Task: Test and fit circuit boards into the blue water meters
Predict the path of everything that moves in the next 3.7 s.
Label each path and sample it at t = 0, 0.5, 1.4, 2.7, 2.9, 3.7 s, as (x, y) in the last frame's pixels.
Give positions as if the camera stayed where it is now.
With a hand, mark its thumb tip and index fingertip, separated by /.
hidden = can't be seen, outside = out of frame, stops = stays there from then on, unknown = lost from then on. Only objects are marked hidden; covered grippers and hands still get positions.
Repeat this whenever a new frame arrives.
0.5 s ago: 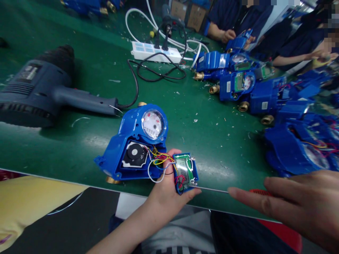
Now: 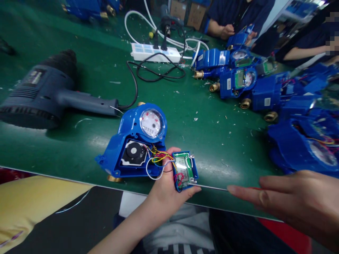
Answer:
orange-handled screwdriver: hidden (239, 187) (232, 184) (232, 182) (238, 165) (231, 159)

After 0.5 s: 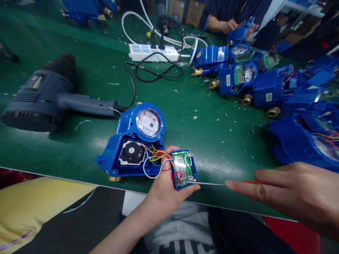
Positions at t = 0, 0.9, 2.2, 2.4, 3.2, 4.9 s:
orange-handled screwdriver: (238, 184) (232, 182) (232, 180) (238, 162) (230, 156) (206, 173)
left hand: (198, 184)/(179, 152) (198, 183)/(179, 152) (202, 184)/(178, 151) (201, 184)/(177, 151) (201, 183)/(177, 148) (180, 170)/(171, 144)
right hand: (267, 185)/(230, 180) (247, 191)/(221, 181) (242, 185)/(223, 176) (245, 174)/(233, 158) unknown

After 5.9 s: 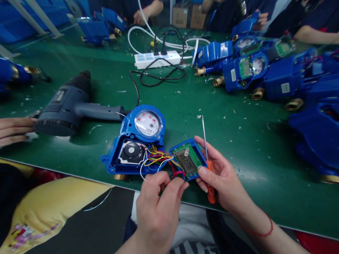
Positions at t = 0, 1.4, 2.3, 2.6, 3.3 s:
orange-handled screwdriver: (209, 167) (210, 169) (212, 165) (212, 151) (208, 145)
left hand: (178, 180)/(182, 179) (169, 199)/(175, 197) (209, 180)/(179, 143) (205, 189)/(184, 164) (206, 167)/(171, 139)
right hand: (196, 168)/(195, 139) (194, 169)/(193, 143) (198, 164)/(188, 143) (200, 156)/(183, 138) (198, 155)/(182, 136)

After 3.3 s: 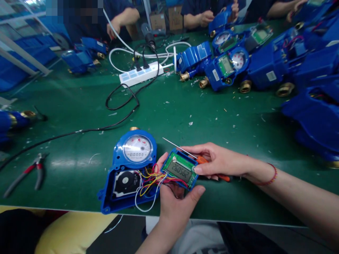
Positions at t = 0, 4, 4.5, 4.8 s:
LCD circuit board in blue holder: (181, 169) (169, 156) stops
left hand: (203, 181)/(165, 155) (152, 156)/(174, 145) stops

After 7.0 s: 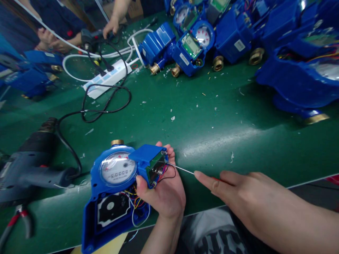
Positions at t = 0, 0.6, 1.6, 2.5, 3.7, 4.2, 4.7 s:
LCD circuit board in blue holder: (153, 165) (149, 165) (144, 168) (145, 167) (154, 166) (152, 167) (158, 166)
orange-handled screwdriver: (204, 178) (209, 181) (205, 185) hidden (207, 152) (191, 151) (191, 151)
left hand: (133, 174)/(154, 150) (126, 177)/(149, 149) (119, 176)/(127, 148) (121, 172)/(133, 148) (138, 166)/(158, 146) unknown
right hand: (229, 193)/(195, 176) (237, 199)/(200, 178) (222, 201)/(196, 184) unknown

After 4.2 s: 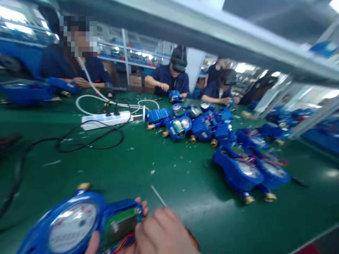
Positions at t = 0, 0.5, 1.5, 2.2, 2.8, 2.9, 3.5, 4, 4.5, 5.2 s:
LCD circuit board in blue holder: (122, 224) (127, 226) (126, 233) (126, 234) (128, 235) (128, 234) (128, 250) (131, 250) (133, 250) outside
orange-handled screwdriver: (169, 210) (169, 210) (176, 217) (170, 214) stops
right hand: (142, 229)/(139, 227) (138, 238)/(138, 245) (179, 219)/(174, 220) (175, 222)/(167, 224) (169, 227)/(161, 229) (167, 227)/(160, 228) (156, 231)/(144, 225) (153, 238)/(143, 229) outside/(133, 228) (147, 252)/(133, 234)

